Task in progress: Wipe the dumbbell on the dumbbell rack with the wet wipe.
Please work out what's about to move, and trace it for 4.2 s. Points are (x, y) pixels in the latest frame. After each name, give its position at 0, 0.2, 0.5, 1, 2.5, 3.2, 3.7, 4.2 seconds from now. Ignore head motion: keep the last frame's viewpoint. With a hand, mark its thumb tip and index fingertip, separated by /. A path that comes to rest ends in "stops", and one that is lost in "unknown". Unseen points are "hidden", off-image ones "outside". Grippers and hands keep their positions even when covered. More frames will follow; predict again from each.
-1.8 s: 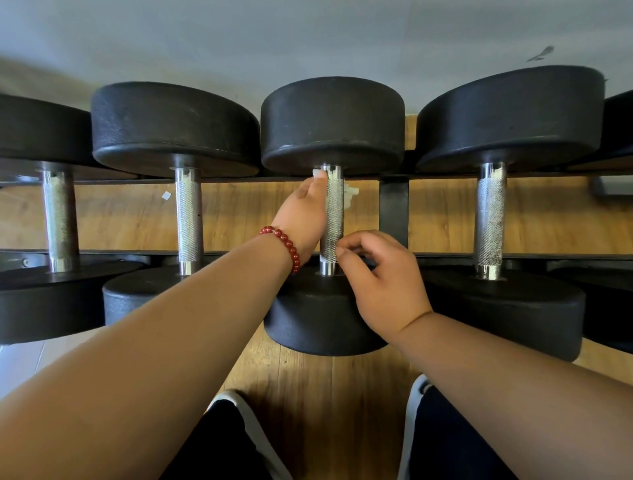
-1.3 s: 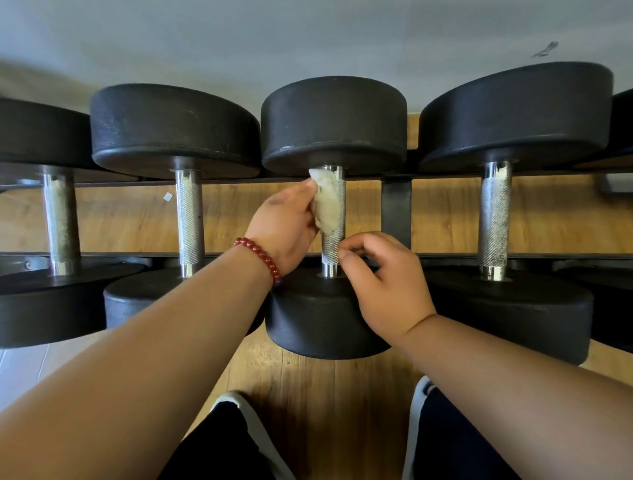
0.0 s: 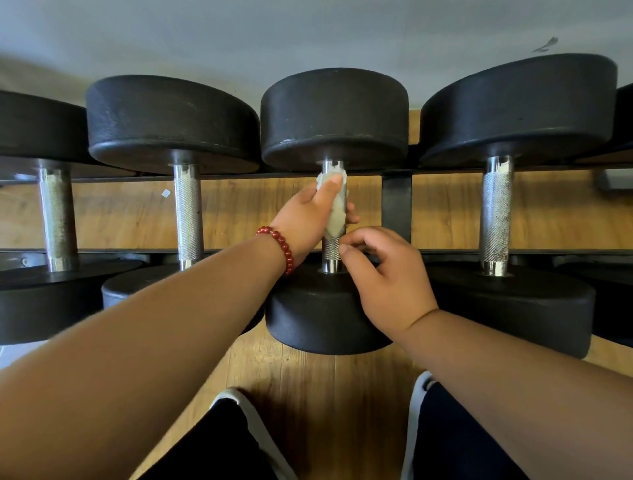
crumpled white wet wipe: (334, 205) (331, 207) (331, 222) (326, 206) (321, 253) (316, 251) (326, 249) (316, 241)
left hand: (338, 173)/(352, 196) (341, 173)/(350, 193) (348, 210)/(352, 220) (348, 188)/(354, 200) (343, 266)/(322, 279) (341, 270)/(321, 285) (357, 262)/(317, 278) (350, 246)/(327, 262)
right hand: (343, 244)/(335, 249) (342, 244)/(334, 248) (344, 243)/(334, 248) (342, 246)/(334, 248) (355, 265)/(351, 262) stops

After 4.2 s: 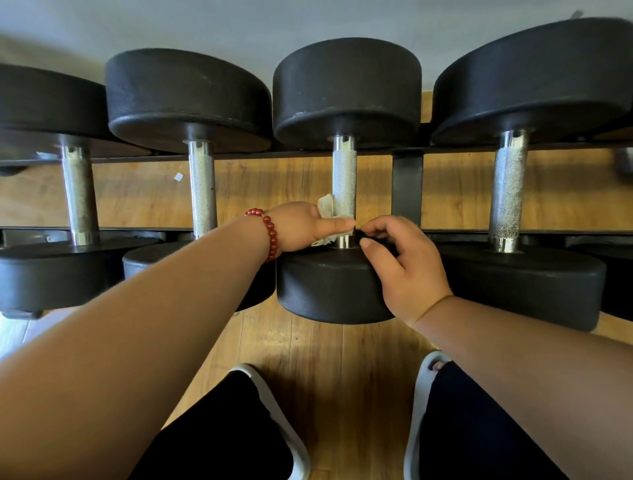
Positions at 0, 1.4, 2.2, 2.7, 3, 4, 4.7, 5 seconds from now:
crumpled white wet wipe: (326, 218) (131, 236) outside outside outside (158, 214) (115, 197) (50, 208)
left hand: (360, 222)/(337, 239) (117, 243)/(115, 157) outside outside outside (146, 215)/(174, 178) (111, 210)/(134, 189) (48, 208)/(59, 208)
right hand: (367, 237)/(359, 233) (162, 222)/(164, 163) outside outside outside (124, 215)/(164, 178) (57, 225)/(90, 176) (49, 227)/(41, 193)

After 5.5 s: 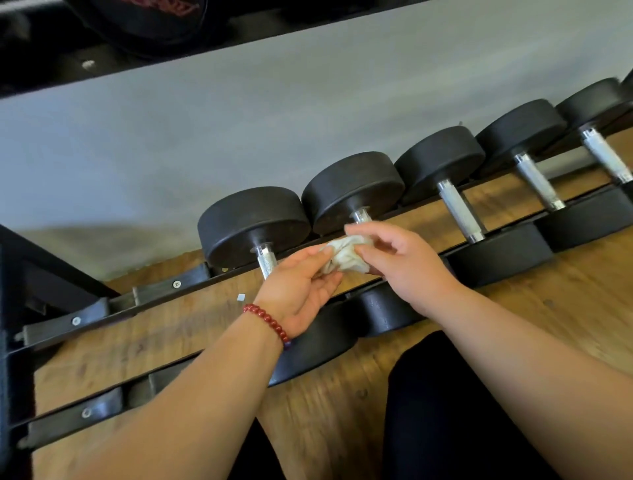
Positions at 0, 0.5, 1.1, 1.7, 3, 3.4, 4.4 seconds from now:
crumpled white wet wipe: (347, 253) (361, 249) (351, 256) (378, 236) (373, 236) (372, 234) (383, 252)
left hand: (331, 248)/(341, 244) (350, 244)/(357, 241) (340, 250)/(348, 244) (341, 245)/(350, 234) (364, 255)/(381, 256) (364, 253)/(384, 259) (419, 271)/(403, 283)
right hand: (353, 247)/(343, 226) (363, 233)/(353, 230) (357, 242)/(349, 234) (377, 231)/(370, 218) (365, 230)/(360, 224) (365, 226)/(361, 219) (375, 249)/(369, 241)

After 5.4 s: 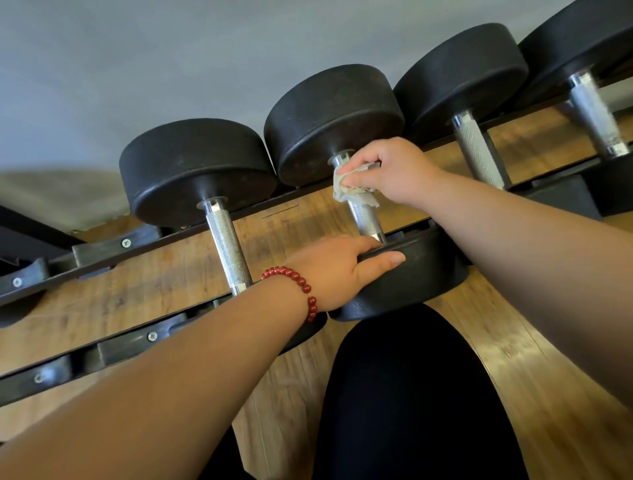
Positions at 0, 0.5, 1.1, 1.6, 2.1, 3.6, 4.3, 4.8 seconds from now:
crumpled white wet wipe: (353, 187) (355, 190) (358, 207) (345, 200) (349, 225) (383, 227) (368, 201) (364, 192)
left hand: (401, 250)/(391, 257) (373, 264)/(337, 279) (373, 262)/(340, 280) (370, 259)/(341, 277) (370, 262)/(340, 276) (372, 261)/(339, 278) (371, 264)/(371, 253) (396, 240)/(391, 247)
right hand: (340, 178)/(335, 170) (342, 185)/(336, 175) (356, 228)/(344, 203) (371, 204)/(335, 192) (367, 224)/(339, 226) (336, 225)/(346, 214) (334, 213)/(350, 186) (332, 207)/(348, 178)

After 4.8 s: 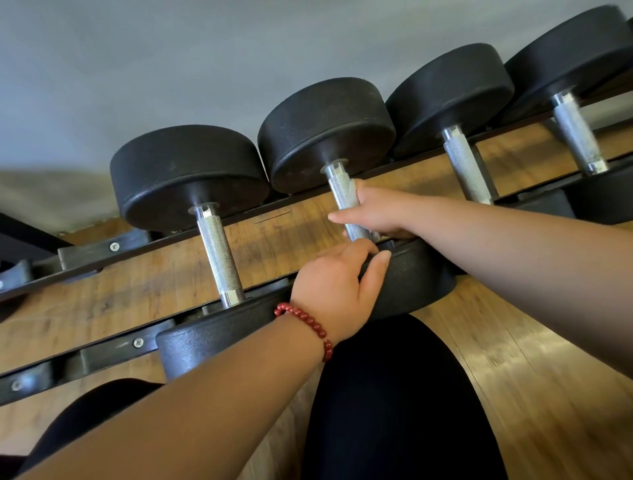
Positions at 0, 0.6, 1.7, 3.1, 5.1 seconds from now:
crumpled white wet wipe: (356, 201) (360, 210) (351, 198) hidden (289, 214)
left hand: (385, 250)/(381, 257) (339, 244)/(356, 245) (340, 248)/(357, 257) (342, 247)/(359, 257) (258, 257)/(256, 246)
right hand: (324, 215)/(340, 187) (329, 223)/(343, 193) (330, 224)/(335, 196) (349, 239)/(340, 231) (306, 218)/(271, 201)

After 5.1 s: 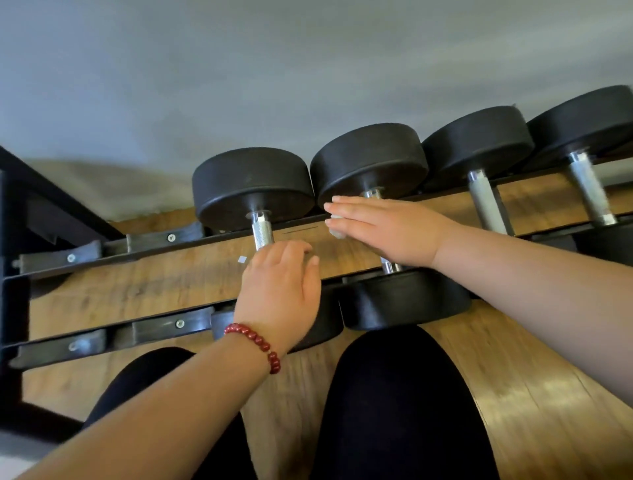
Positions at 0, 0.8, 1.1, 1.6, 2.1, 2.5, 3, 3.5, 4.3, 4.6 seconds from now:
crumpled white wet wipe: (337, 228) (257, 258) (252, 260) (253, 254) (261, 249) (261, 241) (263, 235) (265, 254) (263, 249) (259, 239)
left hand: (312, 258)/(308, 250) (247, 283)/(254, 273) (237, 285)/(243, 267) (234, 287)/(235, 262) (234, 286)/(236, 263) (234, 284)/(232, 262) (232, 287)/(236, 264) (234, 282)/(236, 263) (232, 286)/(236, 262) (232, 287)/(236, 262)
right hand: (352, 232)/(322, 216) (256, 278)/(246, 258) (268, 279)/(254, 279) (253, 264)/(244, 249) (251, 254)/(253, 235) (239, 237)/(257, 236) (248, 262)/(253, 254) (240, 271)/(253, 261) (239, 240)/(242, 243) (234, 224)/(238, 228)

